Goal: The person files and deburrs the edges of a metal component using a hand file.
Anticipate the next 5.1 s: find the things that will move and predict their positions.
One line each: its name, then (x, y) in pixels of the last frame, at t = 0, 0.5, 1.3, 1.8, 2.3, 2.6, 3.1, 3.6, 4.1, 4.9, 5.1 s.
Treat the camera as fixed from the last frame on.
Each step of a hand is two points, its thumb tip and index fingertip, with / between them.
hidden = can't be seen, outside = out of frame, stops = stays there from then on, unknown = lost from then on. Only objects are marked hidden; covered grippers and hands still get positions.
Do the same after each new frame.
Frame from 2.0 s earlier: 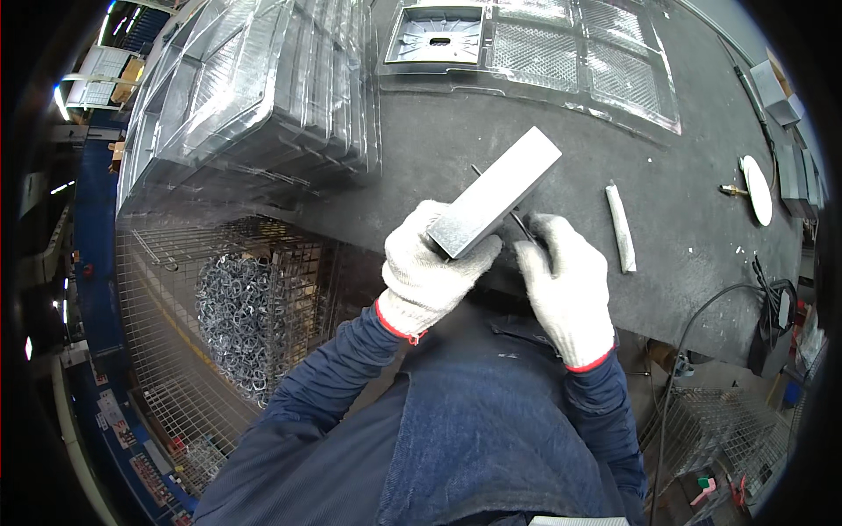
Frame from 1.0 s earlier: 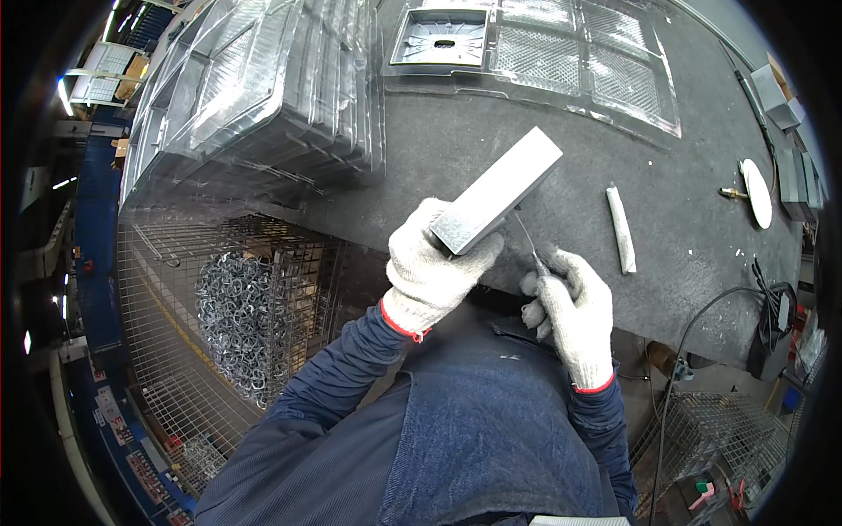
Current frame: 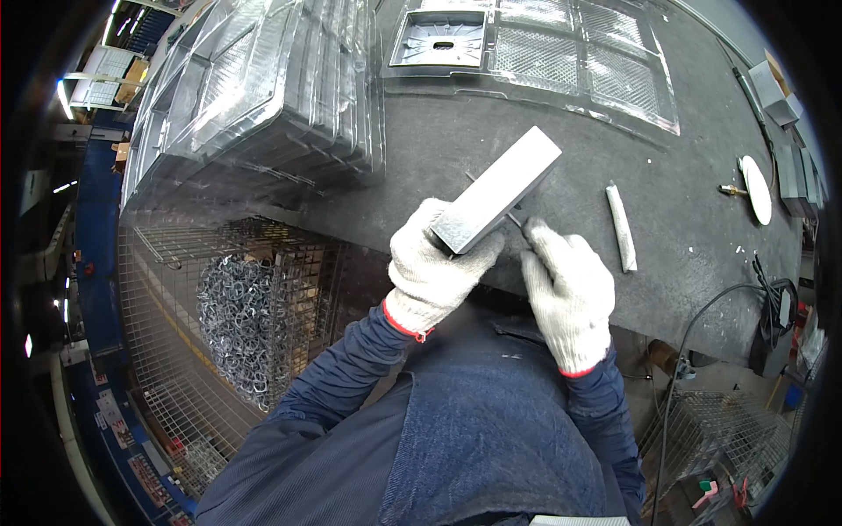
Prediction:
thin metal hand file: (516, 222) (510, 216) (515, 209) (515, 210) (513, 218) (520, 209) (520, 211) (552, 245) (643, 225) (648, 238) (648, 238)
white rolled sandpaper stick: (622, 227) (622, 227) (622, 227) (622, 227) (622, 227) (622, 227) (622, 227) (622, 227) (622, 227) (545, 246) (541, 247)
right hand: (529, 257)/(533, 228) (524, 255)/(526, 228) (526, 252)/(526, 225) (533, 256)/(527, 225) (529, 258)/(527, 226) (533, 246)/(535, 218) (534, 253)/(536, 221) (569, 284)/(577, 258) (627, 261)/(645, 239) (557, 282)/(561, 251) (555, 286)/(554, 258)

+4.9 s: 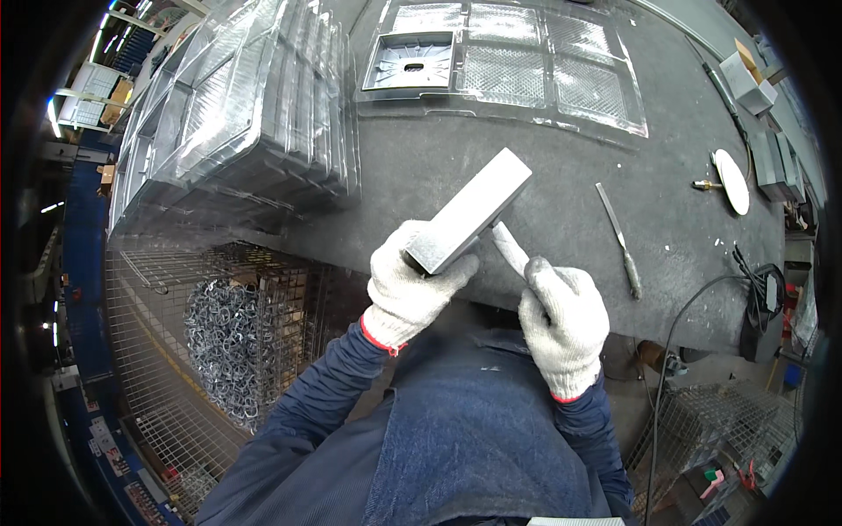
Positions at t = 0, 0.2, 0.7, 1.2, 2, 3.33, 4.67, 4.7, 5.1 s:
square metal cover with slot: (470, 212) (469, 211) (467, 210) (470, 211) (471, 206) (465, 206) (466, 198) (467, 198) (491, 182)
white rolled sandpaper stick: (516, 255) (511, 257) (520, 259) (491, 234) (485, 231) (497, 244) hidden hidden hidden
left hand: (472, 263)/(449, 231) (472, 263)/(450, 233) (473, 262)/(450, 233) (472, 261)/(452, 233) (475, 253)/(454, 229) (468, 251)/(445, 225) (469, 252)/(444, 219) (470, 253)/(445, 219) (499, 206)/(473, 159)
right hand: (532, 290)/(532, 259) (530, 294)/(526, 266) (541, 273)/(542, 246) (502, 261)/(504, 232) (489, 244)/(493, 230) (518, 263)/(518, 248) (489, 246)/(481, 217) (486, 246)/(480, 218) (484, 253)/(487, 225)

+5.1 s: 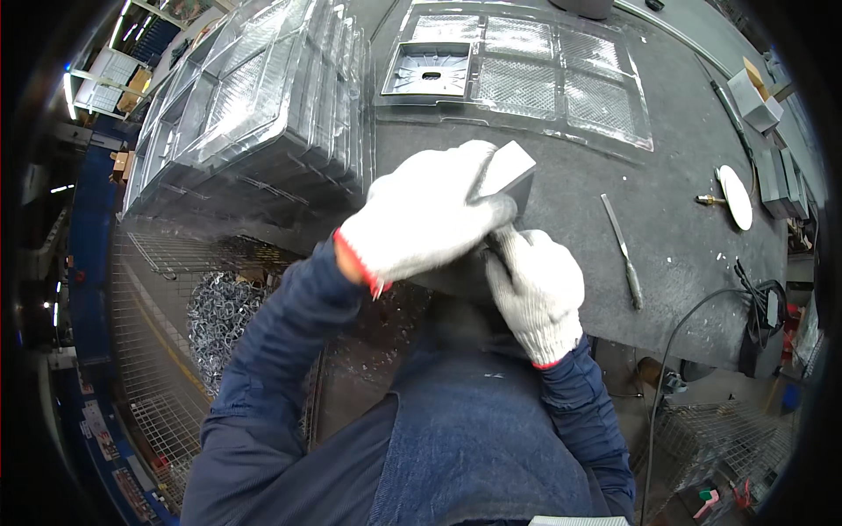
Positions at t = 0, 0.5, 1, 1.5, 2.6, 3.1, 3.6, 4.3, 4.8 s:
square metal cover with slot: (500, 188) (497, 192) (501, 191) (508, 197) (497, 214) (516, 204) (519, 217) (515, 210) (501, 243)
white rolled sandpaper stick: hidden (487, 239) hidden hidden (497, 248) (510, 270) (521, 289) (530, 293) (506, 271)
left hand: (507, 210)/(484, 166) (505, 201)/(494, 161) (508, 203)/(496, 163) (511, 218)/(503, 170) (499, 205)/(483, 162) (526, 233)/(509, 171) (528, 243)/(509, 180) (522, 231)/(503, 174) (482, 274)/(437, 195)
right hand: (490, 257)/(494, 229) (497, 269)/(495, 246) (505, 254)/(505, 236) (500, 273)/(499, 256) (508, 278)/(507, 254) (507, 278)/(505, 264) (528, 313)/(529, 294) (526, 312)/(546, 288) (503, 291)/(510, 268)

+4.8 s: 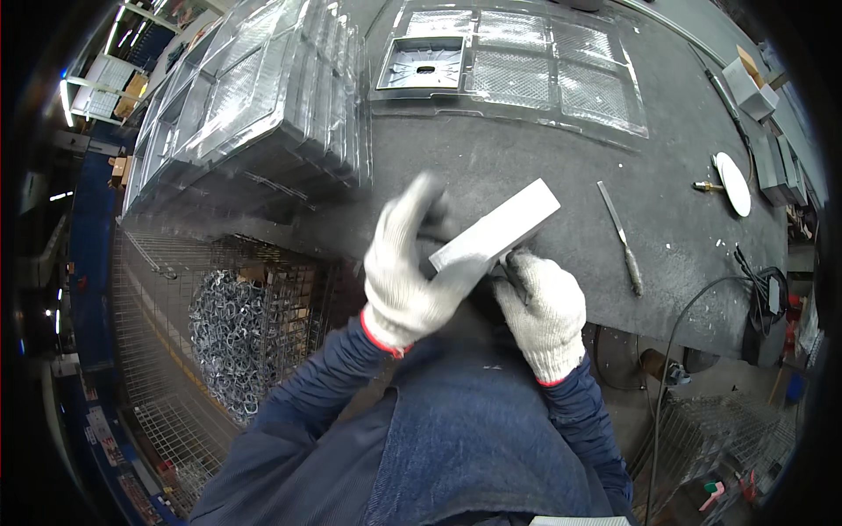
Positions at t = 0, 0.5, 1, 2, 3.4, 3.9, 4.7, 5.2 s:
square metal cover with slot: (497, 229) (540, 209) (558, 197) (556, 198) (512, 192) (495, 211) (505, 207) (509, 245)
white rolled sandpaper stick: (504, 259) hidden hidden hidden (570, 250) (510, 258) (541, 265) (561, 170)
left hand: (479, 261)/(432, 183) (554, 215)/(547, 157) (564, 218)/(560, 163) (564, 214)/(557, 160) (510, 138)/(495, 125) (454, 167)/(440, 155) (474, 160)/(456, 148) (532, 191)/(530, 166)
right hand: (501, 280)/(508, 256) (509, 266)/(524, 246) (532, 266)/(540, 252) (537, 258)/(545, 247) (582, 278)/(596, 254) (517, 289)/(518, 263) (550, 301)/(557, 269) (569, 206)/(576, 175)

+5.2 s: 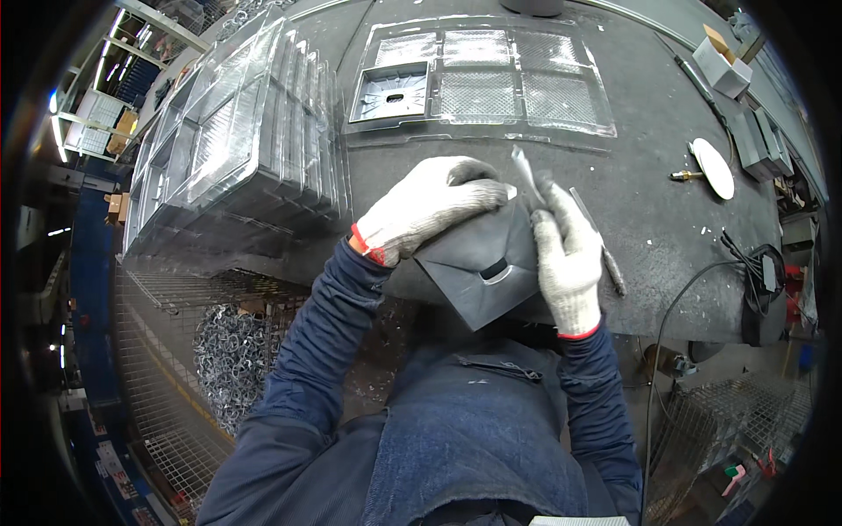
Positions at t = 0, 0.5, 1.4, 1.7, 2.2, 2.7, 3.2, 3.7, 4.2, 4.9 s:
square metal cover with slot: (484, 260) (460, 254) (442, 245) (443, 245) (441, 243) (440, 247) (440, 244) (451, 246) (443, 250) (454, 265)
white rolled sandpaper stick: (529, 181) (538, 229) (477, 269) (471, 269) (480, 258) (470, 261) (465, 274) (471, 264) (494, 287) (501, 302)
left hand: (499, 207)/(498, 182) (439, 192)/(442, 180) (430, 180)/(440, 178) (430, 182)/(438, 179) (430, 180)/(439, 178) (429, 179)/(437, 177) (428, 183)/(437, 180) (445, 187)/(452, 179) (426, 197)/(435, 180) (436, 218)/(435, 191)
right hand: (540, 216)/(545, 184) (546, 258)/(553, 230) (499, 297)/(481, 267) (496, 297)/(476, 271) (505, 278)/(487, 254) (500, 282)/(481, 256) (487, 306)/(470, 271) (487, 282)/(471, 261) (509, 307)/(494, 281) (521, 322)/(509, 298)

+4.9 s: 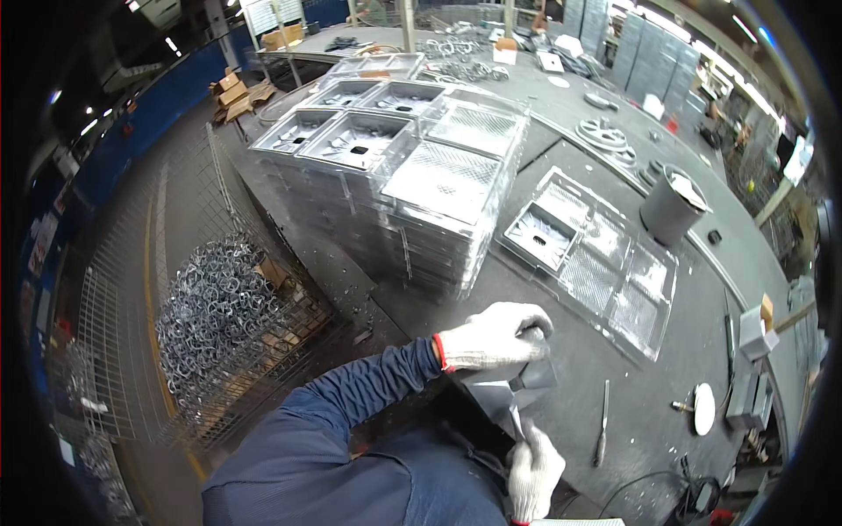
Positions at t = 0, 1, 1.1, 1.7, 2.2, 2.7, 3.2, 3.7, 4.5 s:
square metal cover with slot: (510, 384) (449, 174) stops
square metal cover with slot: (539, 237) (539, 237) (539, 237) (541, 228) (541, 231) (561, 235) (541, 361) (542, 359) (542, 378)
white rolled sandpaper stick: (518, 427) (523, 426) (519, 422) (586, 414) (580, 417) (576, 413) (584, 412) (579, 417) (575, 423)
left hand: (537, 350)/(544, 331) (514, 135)/(529, 113) (500, 136)/(511, 115) (565, 244)/(548, 238) (576, 244)/(558, 231) (549, 221)/(547, 214) (548, 333)/(549, 332) (530, 371)/(535, 322) (533, 389)/(540, 340)
right hand: (524, 449)/(525, 428) (523, 445)/(525, 423) (523, 442)/(525, 417) (567, 433)/(583, 421) (566, 430)/(577, 418) (564, 422)/(578, 409) (577, 423)/(589, 412) (571, 429)/(585, 416) (612, 439)/(624, 435)

